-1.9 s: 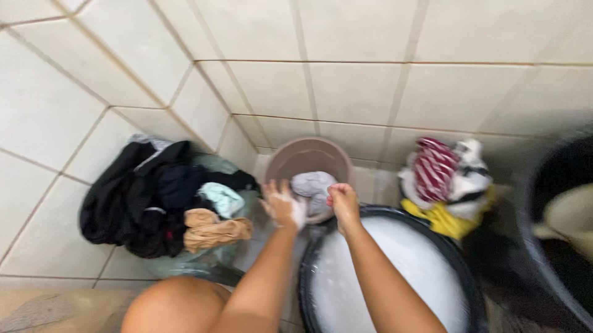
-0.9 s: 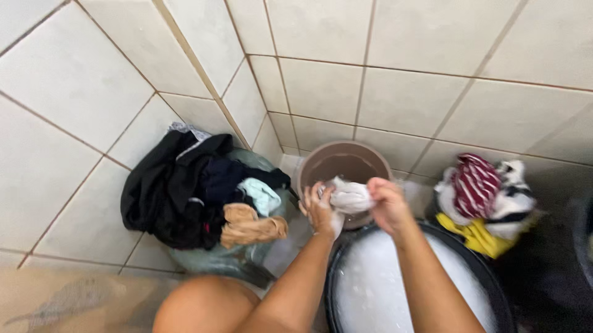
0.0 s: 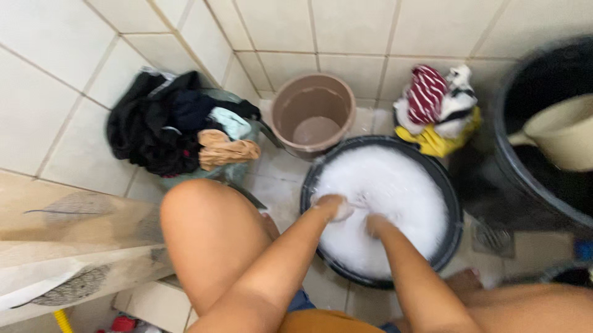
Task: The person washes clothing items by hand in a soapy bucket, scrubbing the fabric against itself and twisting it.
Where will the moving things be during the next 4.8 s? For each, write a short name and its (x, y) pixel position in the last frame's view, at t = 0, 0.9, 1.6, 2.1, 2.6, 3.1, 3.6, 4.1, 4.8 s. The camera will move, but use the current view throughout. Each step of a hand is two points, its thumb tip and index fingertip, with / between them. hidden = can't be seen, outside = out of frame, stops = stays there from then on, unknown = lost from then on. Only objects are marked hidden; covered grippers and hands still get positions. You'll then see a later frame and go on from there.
light grey garment: (350, 207) hidden hidden hidden hidden (408, 249) (400, 247) (429, 286) (404, 269)
small brown plastic bucket: (313, 115) (338, 131) (357, 115) (338, 139) (330, 141) stops
left hand: (350, 210)/(344, 208) (313, 171)/(329, 164) (331, 171)/(341, 168) (317, 175)/(339, 167) (351, 218)/(351, 222) (409, 248)/(413, 253) (379, 209)/(374, 206) (395, 257)/(381, 251) (406, 223)/(420, 239)
right hand: (366, 215)/(364, 213) (337, 167)/(342, 166) (322, 169)/(319, 162) (352, 167)/(358, 166) (381, 253)/(390, 244) (415, 237)/(428, 213) (437, 254)/(451, 245) (462, 253)/(446, 228) (446, 226)/(444, 222)

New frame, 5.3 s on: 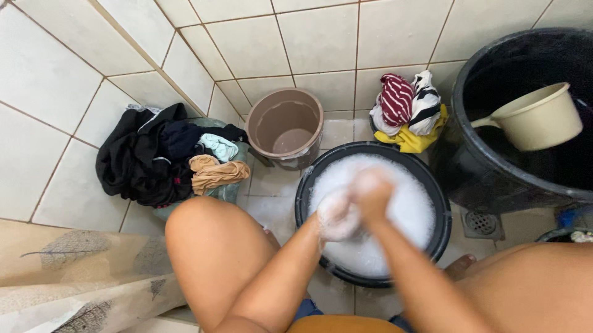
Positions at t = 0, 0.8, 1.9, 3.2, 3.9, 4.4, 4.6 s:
light grey garment: (343, 218) (351, 216) (341, 183) (343, 200) (353, 189) (326, 187) (324, 206)
left hand: (354, 184)/(370, 199) (348, 186)/(373, 196) (285, 152)/(320, 143) (331, 177)/(347, 176) (334, 173)/(343, 168) (326, 170)/(339, 173) (313, 170)/(322, 169)
right hand: (365, 157)/(371, 170) (364, 169)/(370, 167) (356, 191)/(357, 185) (318, 193)/(322, 189) (367, 161)/(368, 170) (319, 171)/(329, 181) (315, 164)/(321, 154)

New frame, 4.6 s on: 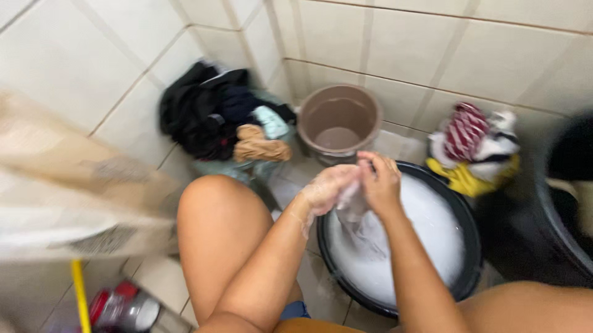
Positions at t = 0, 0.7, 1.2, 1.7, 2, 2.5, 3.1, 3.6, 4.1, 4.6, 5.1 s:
light grey garment: (353, 208) (365, 199) (390, 213) (412, 215) (407, 221) (394, 202) (385, 205) (389, 220) (388, 225) (376, 226) (392, 236)
left hand: (353, 170)/(361, 171) (360, 181)/(360, 197) (402, 216)/(410, 201) (421, 223)/(419, 208) (415, 211)/(416, 207) (371, 161)/(387, 160) (389, 186)/(400, 202) (391, 204)/(394, 203) (387, 204)/(392, 205) (388, 193)/(396, 207) (400, 257)/(397, 246)
right hand: (358, 164)/(367, 156) (376, 152)/(381, 167) (410, 173)/(421, 197) (425, 173)/(430, 195) (423, 179)/(428, 193) (401, 207)/(395, 198) (375, 195)/(380, 205) (395, 184)/(393, 195) (387, 196)/(394, 212) (394, 177)/(394, 195) (411, 181)/(411, 193)

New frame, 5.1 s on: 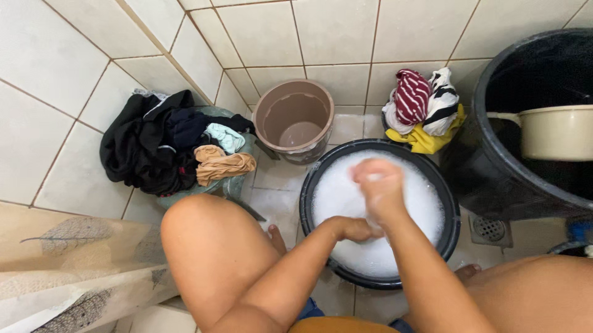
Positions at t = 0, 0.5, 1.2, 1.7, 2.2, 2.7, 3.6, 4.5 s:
light grey garment: (373, 222) (340, 218) (370, 214) (346, 184) (361, 202) (353, 189) (362, 192) (365, 198)
left hand: (387, 239)/(382, 229) (356, 189)/(376, 192) (355, 182)/(380, 197) (291, 151)/(328, 144) (349, 177)/(378, 187) (303, 149)/(342, 147) (316, 153)/(357, 158) (328, 164)/(364, 177)
right hand: (374, 166)/(378, 177) (335, 192)/(339, 185) (383, 161)/(393, 171) (350, 198)/(358, 187) (329, 196)/(338, 198) (374, 205)/(378, 194) (377, 186)/(377, 165) (387, 165)/(394, 176)

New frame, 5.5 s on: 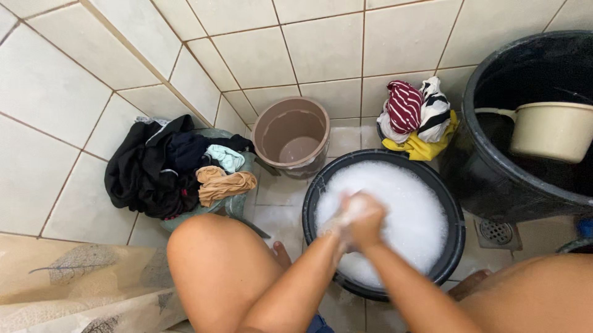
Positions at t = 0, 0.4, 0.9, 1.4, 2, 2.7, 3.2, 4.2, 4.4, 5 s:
light grey garment: (347, 220) (370, 211) (345, 193) (360, 203) (362, 204) (356, 219) (352, 194) (357, 201) (358, 212) (359, 220)
left hand: (345, 197)/(356, 210) (340, 179)/(367, 188) (299, 166)/(335, 160) (314, 171)/(325, 169) (376, 208)/(377, 208) (344, 198)/(374, 201) (288, 163)/(344, 152) (333, 179)/(353, 182) (355, 194)/(364, 195) (358, 197)/(366, 192)
right hand: (343, 195)/(354, 201) (381, 174)/(393, 186) (355, 201)/(365, 185) (391, 173)/(402, 177) (365, 181)/(358, 176) (343, 194)/(351, 195) (364, 221)/(368, 195) (378, 173)/(376, 176) (361, 187)/(363, 184) (354, 190)/(358, 175)

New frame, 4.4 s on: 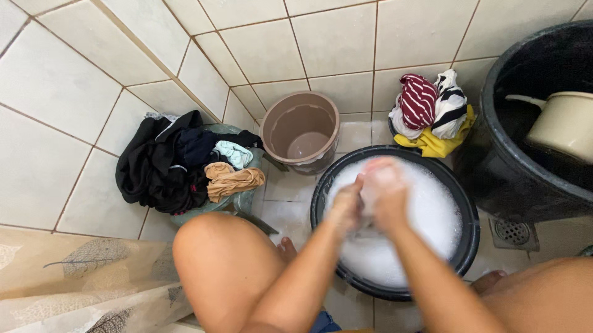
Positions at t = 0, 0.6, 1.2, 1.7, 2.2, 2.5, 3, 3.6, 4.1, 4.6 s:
light grey garment: (367, 205) (368, 213) (367, 219) (382, 207) (372, 224) (376, 211) (368, 206) (348, 203) (363, 205) (377, 222)
left hand: (364, 187)/(374, 188) (367, 190)/(376, 185) (384, 196)/(384, 203) (369, 190)/(365, 196) (385, 198)/(391, 202) (382, 214)/(388, 208) (358, 187)/(362, 193) (354, 173)/(369, 181) (363, 173)/(378, 182) (376, 196)/(392, 202)
right hand: (370, 180)/(373, 177) (363, 183)/(368, 168) (355, 173)/(362, 183) (382, 175)/(393, 185) (370, 166)/(377, 180) (388, 156)/(395, 168) (374, 167)/(381, 180) (336, 186)/(349, 199) (366, 182)/(359, 181) (389, 174)/(390, 187)

